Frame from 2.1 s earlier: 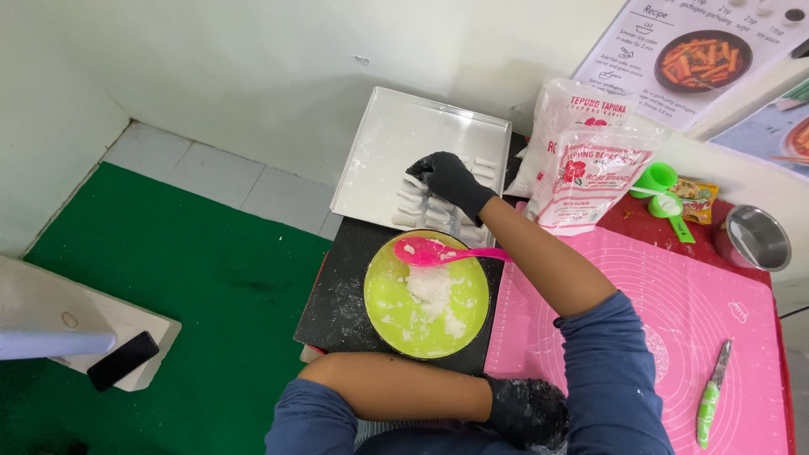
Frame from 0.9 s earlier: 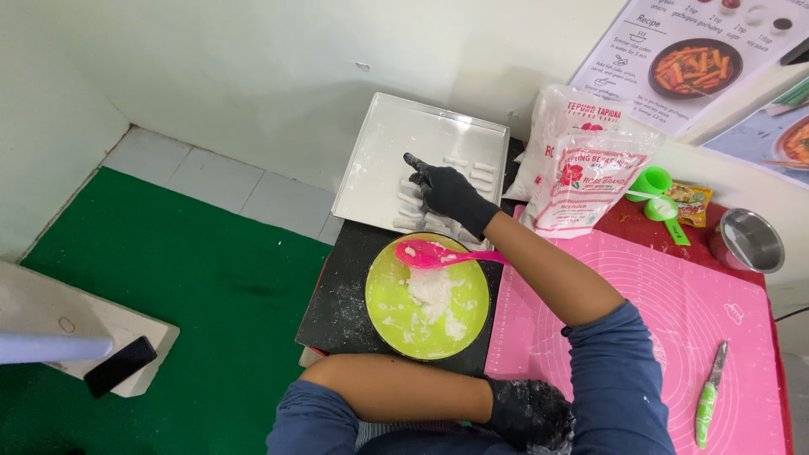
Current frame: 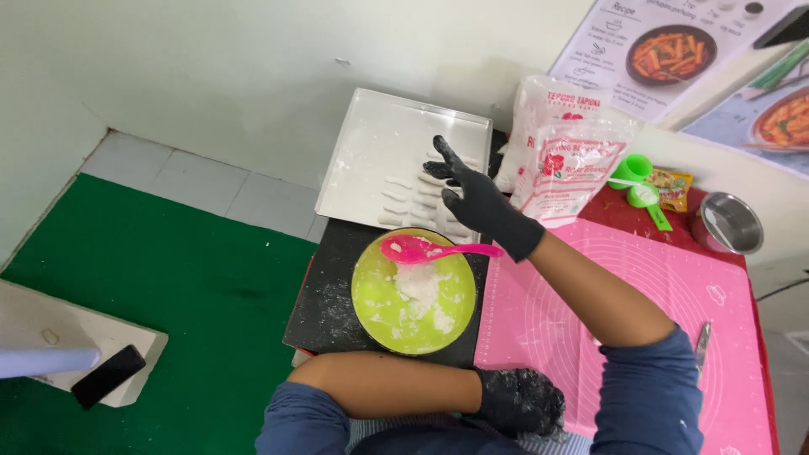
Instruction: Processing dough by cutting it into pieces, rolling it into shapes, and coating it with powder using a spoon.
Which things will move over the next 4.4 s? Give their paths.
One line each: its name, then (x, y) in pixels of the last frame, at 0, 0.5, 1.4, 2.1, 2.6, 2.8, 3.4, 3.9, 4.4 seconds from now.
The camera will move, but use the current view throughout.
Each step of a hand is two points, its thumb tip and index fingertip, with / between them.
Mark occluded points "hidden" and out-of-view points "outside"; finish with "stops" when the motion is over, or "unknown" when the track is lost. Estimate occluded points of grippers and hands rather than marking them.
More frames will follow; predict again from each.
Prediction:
lime green plate: (413, 292) (413, 292) (413, 292) (415, 287) (456, 313) (490, 313) (507, 310) (518, 316) (546, 332)
pink plastic spoon: (425, 252) (425, 252) (425, 252) (425, 252) (425, 252) (425, 252) (512, 268) (499, 260) (504, 263)
small white dough piece: hidden (619, 340) hidden hidden (636, 333) (613, 305) hidden hidden hidden
left hand: (551, 432)/(547, 425) (563, 421)/(593, 432) (439, 326)/(437, 331) (372, 295)/(357, 292) (399, 311)/(385, 296) (435, 309)/(423, 294) (455, 303)/(439, 299) (463, 305)/(447, 297) (468, 295)/(460, 276)
right hand: (444, 192)/(437, 139) (613, 281)/(602, 251) (592, 335)/(600, 323) (606, 325)/(611, 319) (625, 319)/(621, 304) (590, 300)/(590, 282) (556, 288)/(556, 264) (545, 280)/(553, 266) (561, 276)/(570, 265)

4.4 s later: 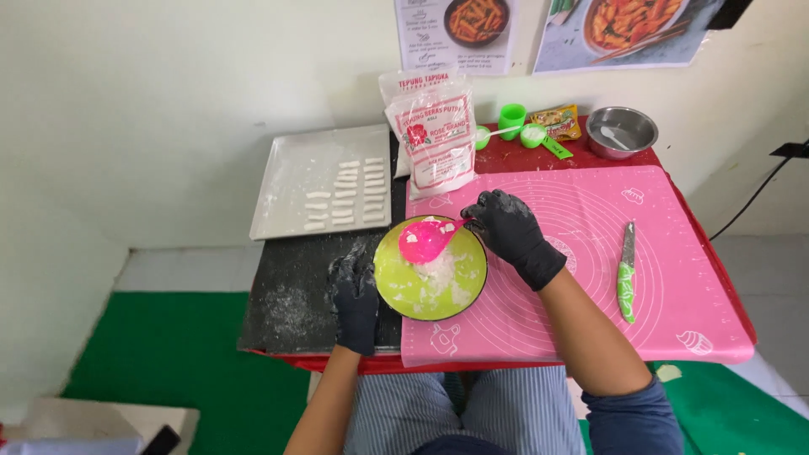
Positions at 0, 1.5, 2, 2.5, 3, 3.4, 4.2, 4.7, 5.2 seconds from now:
pink plastic spoon: (432, 238) (440, 249) (438, 249) (446, 238) (448, 235) (446, 239) (446, 237) (454, 225) (444, 239)
left hand: (375, 262)/(364, 248) (437, 238)/(423, 238) (446, 241)/(444, 236) (436, 241)/(440, 229) (445, 227)/(446, 212) (432, 235)/(430, 229) (437, 226)/(434, 219) (423, 220)/(429, 207) (441, 230)/(439, 220)
right hand: (466, 226)/(471, 215) (460, 224)/(460, 216) (457, 222)/(448, 216) (466, 217)/(467, 208) (475, 214)/(475, 201) (472, 217)/(470, 203) (471, 216)/(470, 201) (486, 208)/(488, 192) (472, 218)/(470, 204)

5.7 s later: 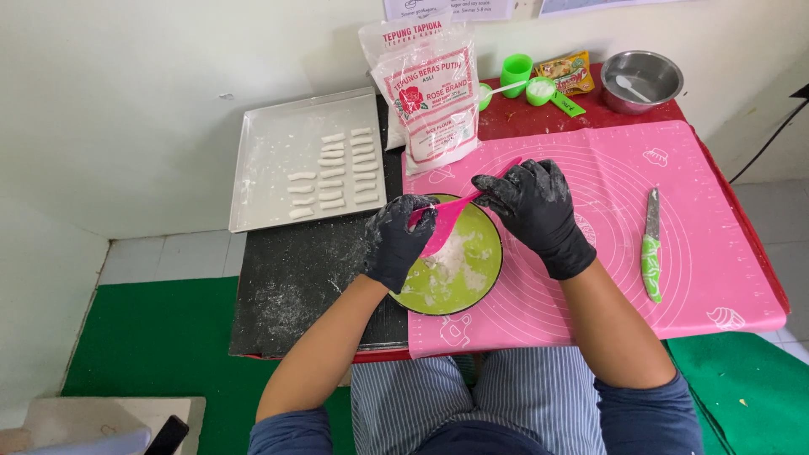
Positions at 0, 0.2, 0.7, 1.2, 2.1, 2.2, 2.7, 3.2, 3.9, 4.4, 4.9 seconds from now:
left hand: (434, 209)/(430, 203) (428, 212)/(430, 201) (442, 215)/(440, 205) (439, 209)/(443, 197) (428, 213)/(426, 205) (429, 214)/(425, 207) (426, 214)/(428, 206) (430, 215)/(421, 209) (426, 203)/(423, 196) (418, 196)/(414, 185) (425, 208)/(408, 217)
right hand: (482, 195)/(479, 177) (487, 191)/(485, 174) (472, 205)/(464, 187) (483, 196)/(478, 176) (480, 199)/(473, 181) (480, 201)/(471, 182) (484, 200)/(475, 182) (478, 205)/(471, 189) (501, 186)/(494, 169) (501, 187)/(496, 171) (503, 182)/(503, 165)

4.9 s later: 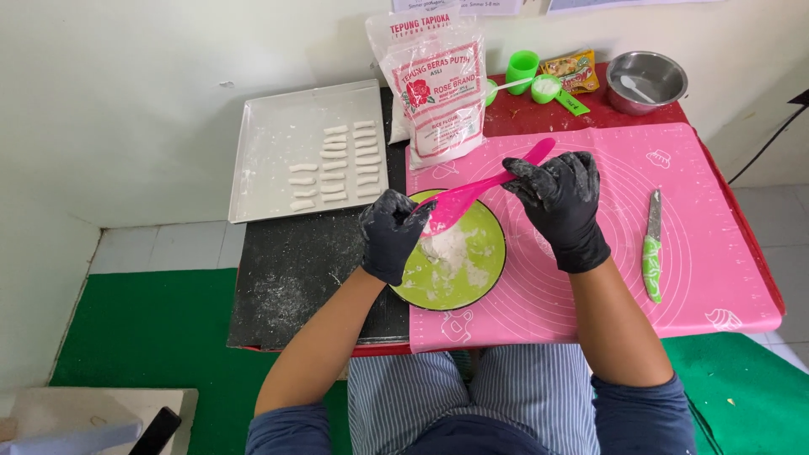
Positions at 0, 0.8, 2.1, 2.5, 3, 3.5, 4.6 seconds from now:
left hand: (429, 203)/(412, 211) (426, 194)/(424, 186) stops
right hand: (509, 178)/(510, 161) (510, 175)/(511, 158) (503, 180)/(498, 162) (502, 179)/(497, 163) (497, 182)/(490, 166) stops

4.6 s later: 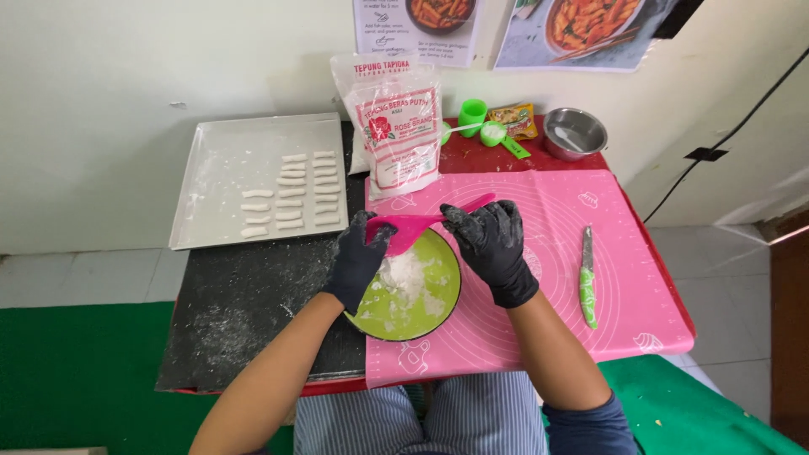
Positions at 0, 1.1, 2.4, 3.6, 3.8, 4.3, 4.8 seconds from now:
pink plastic spoon: (415, 226) (419, 212) (415, 239) stops
left hand: (393, 229)/(381, 216) (386, 226)/(384, 214) (410, 255)/(409, 227) (406, 251)/(407, 242) (401, 251)/(404, 248) (396, 249)/(400, 249) (394, 248)/(402, 243)
right hand: (454, 221)/(446, 206) (437, 213)/(442, 209) (429, 221)/(421, 215) (425, 222)/(419, 222) (423, 226)/(421, 229) (425, 232)/(423, 235) (425, 230)/(426, 234)

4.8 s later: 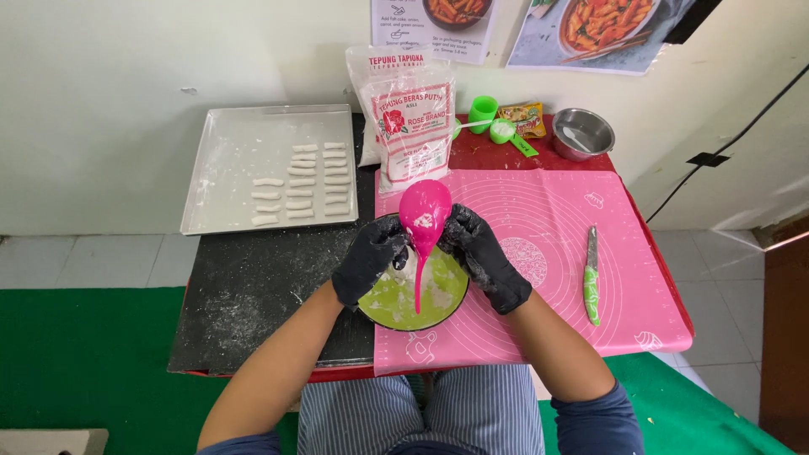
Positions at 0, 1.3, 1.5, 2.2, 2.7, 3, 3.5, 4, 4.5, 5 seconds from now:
right hand: (440, 218)/(440, 222) (440, 220)/(438, 221) (439, 220)/(437, 222) (440, 222)/(437, 221) (436, 228)/(434, 226) (427, 229)/(428, 226) (428, 232)/(430, 228) (422, 235)/(426, 232) (421, 236)/(427, 231) (438, 223)/(434, 224)

